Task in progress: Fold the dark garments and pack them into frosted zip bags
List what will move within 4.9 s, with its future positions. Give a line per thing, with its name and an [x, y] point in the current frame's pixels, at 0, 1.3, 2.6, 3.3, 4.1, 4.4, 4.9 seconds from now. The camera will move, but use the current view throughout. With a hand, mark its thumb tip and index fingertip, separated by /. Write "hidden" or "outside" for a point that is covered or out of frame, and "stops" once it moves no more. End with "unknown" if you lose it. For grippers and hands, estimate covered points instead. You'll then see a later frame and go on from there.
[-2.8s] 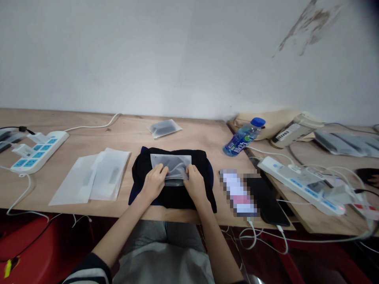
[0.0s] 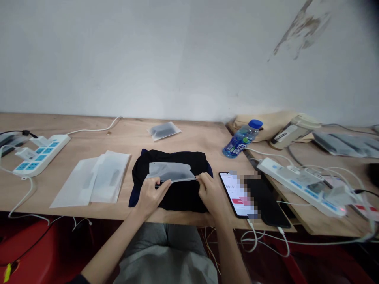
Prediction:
frosted zip bag with dark garment: [172, 172] [174, 174] [171, 177] [190, 134] stops
black garment: [174, 188] [174, 188] [174, 188] [178, 179] [176, 179] [173, 190] [175, 190]
left hand: [166, 185]/[169, 179] [150, 187]/[154, 183] [174, 181]/[175, 166] [148, 164]/[151, 159] [143, 167]/[141, 168] [137, 207]/[141, 201] [155, 182]/[154, 169]
right hand: [201, 178]/[198, 184] [201, 182]/[195, 177] [180, 172]/[182, 173] [197, 147]/[195, 146] [209, 169]/[207, 168] [216, 213]/[212, 206] [206, 179]/[198, 170]

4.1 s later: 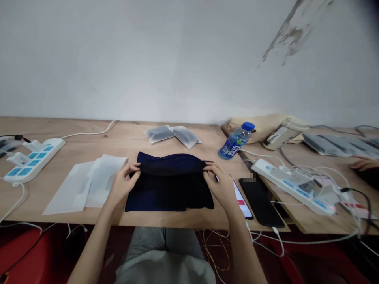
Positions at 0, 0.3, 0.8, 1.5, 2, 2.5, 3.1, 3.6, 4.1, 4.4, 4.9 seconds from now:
black garment: [172, 181] [169, 193] [171, 193] [156, 190] [153, 192] [166, 188] [164, 193] [163, 193] [178, 204] [184, 216] [172, 203]
frosted zip bag: [106, 180] [106, 180] [106, 180] [106, 180] [106, 180] [106, 180] [106, 180] [106, 177] [148, 161] [175, 178] [176, 177]
left hand: [139, 171]/[138, 171] [133, 211]/[137, 205] [152, 186]/[150, 172] [155, 183]/[150, 175] [139, 191]/[137, 185] [138, 189]/[141, 186] [146, 191]/[152, 185] [116, 183]/[115, 185] [132, 171]/[138, 167] [161, 180]/[172, 175] [157, 193]/[178, 182]
right hand: [205, 171]/[202, 170] [212, 214]/[208, 208] [202, 181]/[194, 172] [174, 167]/[175, 169] [170, 187]/[175, 190] [153, 191]/[152, 188] [168, 191]/[177, 189] [171, 191]/[173, 192] [184, 197]/[184, 196] [193, 203]/[189, 202] [179, 192]/[175, 189]

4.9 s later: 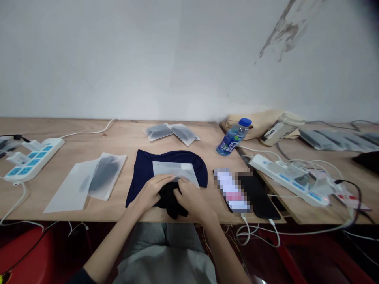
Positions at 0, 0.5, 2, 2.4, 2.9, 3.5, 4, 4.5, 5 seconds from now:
black garment: [172, 198] [169, 197] [175, 193] [173, 195] [172, 195] [167, 180] [164, 184] hidden hidden
frosted zip bag: [175, 173] [173, 172] [170, 171] [168, 173] [167, 173] [166, 174] [163, 176] [160, 177] [161, 177]
left hand: [157, 189]/[177, 178] [154, 189]/[166, 180] [163, 183]/[167, 186] [165, 196]/[166, 180] [161, 204]/[166, 192] [152, 185]/[158, 176] [157, 190]/[154, 179] [177, 190]/[180, 189] [174, 189]/[175, 190]
right hand: [179, 187]/[175, 184] [179, 189]/[177, 189] [186, 177]/[188, 181] [185, 190]/[185, 180] [188, 189]/[186, 186] [178, 184]/[180, 179] [184, 190]/[182, 180] [184, 190]/[179, 183] [186, 188]/[179, 188]

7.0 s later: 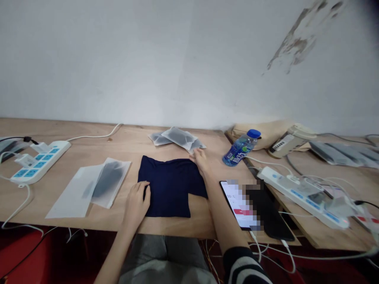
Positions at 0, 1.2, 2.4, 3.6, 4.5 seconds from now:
navy blue garment: [170, 185] [175, 199] [161, 199] [164, 195] [163, 202]
left hand: [148, 186]/[151, 181] [136, 216]/[140, 206] [136, 188]/[140, 183] [147, 195]/[152, 189] [161, 192]/[163, 177]
right hand: [195, 148]/[192, 147] [206, 208]/[202, 200] [179, 171]/[176, 169] [174, 198]/[166, 195] [167, 197]/[162, 184]

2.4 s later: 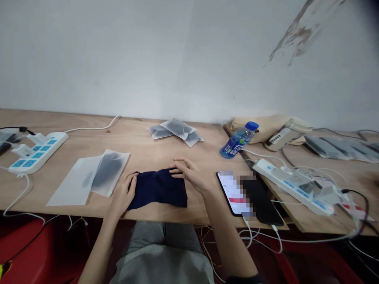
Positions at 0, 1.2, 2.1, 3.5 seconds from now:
navy blue garment: [160, 189] [163, 184] [161, 191] [166, 144]
left hand: [135, 178]/[139, 173] [146, 184]/[151, 179] [160, 182]/[161, 168] [142, 183]/[144, 180]
right hand: [178, 161]/[175, 160] [172, 186]/[165, 184] [166, 187]/[160, 175] [169, 145]/[171, 145]

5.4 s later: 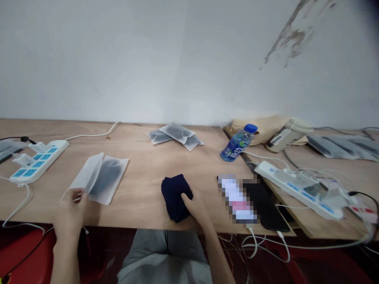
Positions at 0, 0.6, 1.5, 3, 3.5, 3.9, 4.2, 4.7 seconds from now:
navy blue garment: [176, 197] [184, 209] [173, 199] [174, 186] [174, 178] [174, 181] [174, 172] [176, 176]
frosted zip bag: hidden [169, 169] [174, 172] [174, 175] [173, 173] [174, 174] [174, 171] [174, 176]
right hand: [184, 192]/[182, 185] [190, 199]/[179, 192] [178, 189]/[172, 182] [185, 192]/[181, 187] [183, 184]/[181, 175] [185, 189]/[183, 178] [181, 179]/[181, 172] [203, 194]/[197, 184]

